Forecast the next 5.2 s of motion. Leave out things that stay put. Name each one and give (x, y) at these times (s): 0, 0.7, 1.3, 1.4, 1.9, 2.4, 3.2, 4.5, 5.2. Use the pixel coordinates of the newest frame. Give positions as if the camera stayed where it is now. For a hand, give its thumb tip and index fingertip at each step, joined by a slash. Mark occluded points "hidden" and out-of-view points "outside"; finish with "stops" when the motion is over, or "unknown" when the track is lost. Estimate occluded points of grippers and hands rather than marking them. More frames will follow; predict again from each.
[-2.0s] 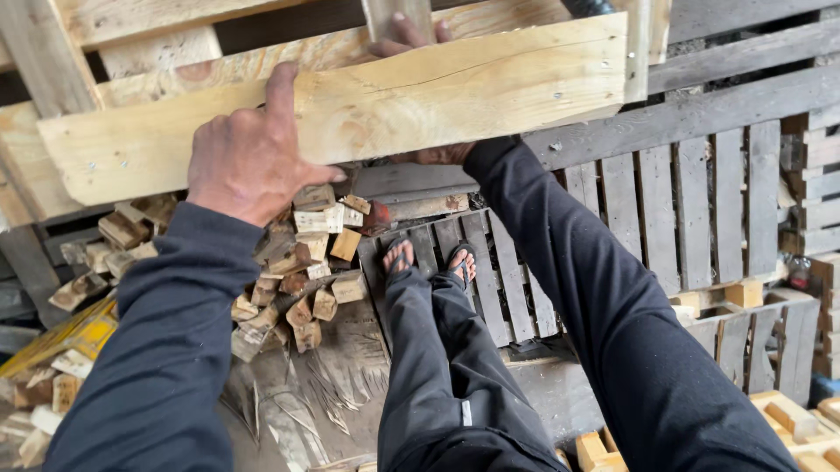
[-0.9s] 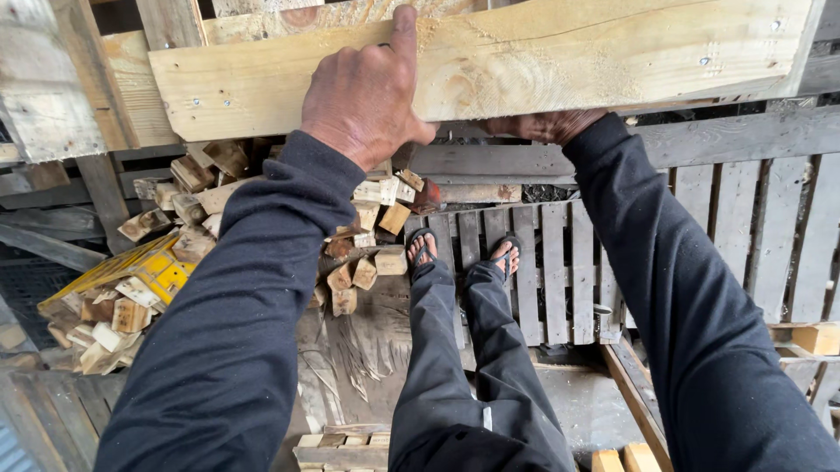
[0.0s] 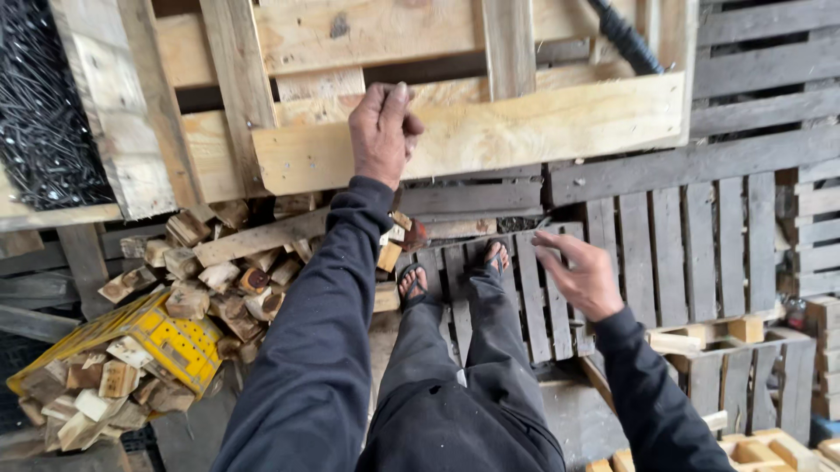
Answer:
claw hammer with black handle: (619, 33) outside outside (757, 94) (576, 293) (566, 240) (588, 203) (669, 161) (537, 199)
handful of nails: (414, 137) (444, 138) (457, 136) (459, 136) (471, 133) (471, 128) hidden hidden (416, 127)
left hand: (399, 85)/(408, 97) (429, 108)/(439, 103) (447, 88)/(445, 101) (449, 79)/(447, 96) (504, 131)/(501, 119) (506, 130)/(505, 116) (385, 36)/(381, 20) (393, 35)/(396, 39) (452, 108)/(448, 103)
right hand: (537, 249)/(539, 223) (608, 53)/(623, 43) (721, 92)/(734, 86) (662, 217)/(682, 193) (552, 363)/(562, 353) (554, 306)/(550, 310) (558, 252)/(562, 249) (608, 258)/(616, 245) (538, 257)/(545, 259)

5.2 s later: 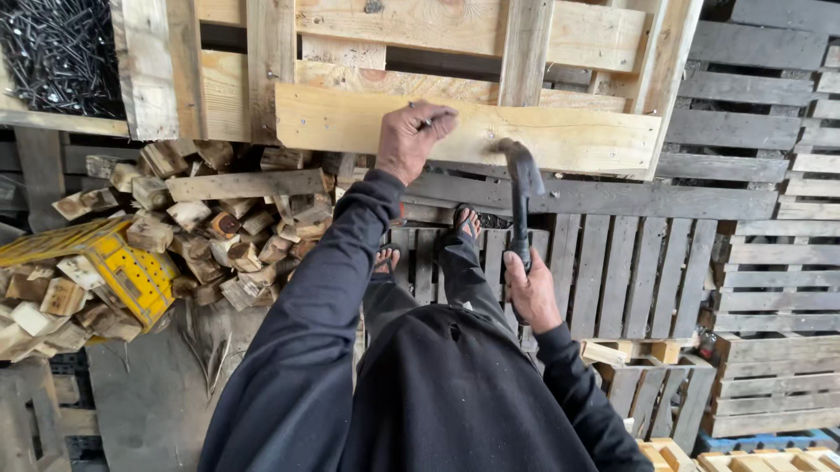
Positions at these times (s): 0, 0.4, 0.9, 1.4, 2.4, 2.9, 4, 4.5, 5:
claw hammer with black handle: (520, 206) (531, 204) (698, 336) (691, 346) (531, 203) (516, 98) hidden hidden hidden
handful of nails: (430, 119) (441, 135) hidden hidden hidden hidden hidden hidden hidden
pale wooden plank with attached blocks: hidden hidden hidden hidden hidden hidden (375, 64) (348, 194) outside
left hand: (465, 110)/(463, 105) (473, 140)/(475, 126) (419, 42)/(420, 20) (402, 27)/(397, 17) (410, 33)/(408, 22) (423, 41)/(420, 33) (259, 247)/(293, 239) (316, 330)/(321, 316) outside
right hand: (509, 257)/(515, 260) (515, 260)/(517, 267) (548, 296)/(539, 266) (548, 261)/(555, 239) (532, 240)/(533, 239) (516, 162)/(526, 169) (455, 107)/(441, 92) (401, 201)/(402, 190) (331, 406)/(323, 400)

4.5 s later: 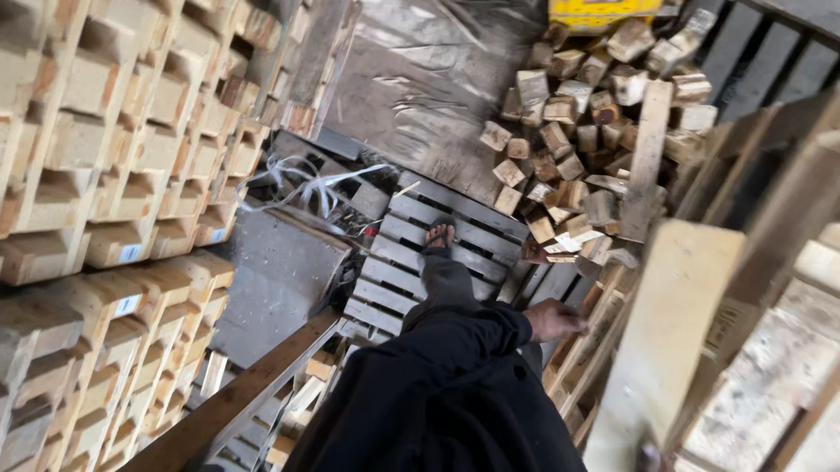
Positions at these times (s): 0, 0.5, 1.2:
pale wooden plank with attached blocks: (652, 347) (440, 230) (371, 91)
left hand: (602, 316)/(607, 321) (319, 80)/(318, 96) (352, 90)/(360, 100)
right hand: (633, 396)/(638, 397) (500, 279)/(506, 271) (396, 69)/(387, 50)

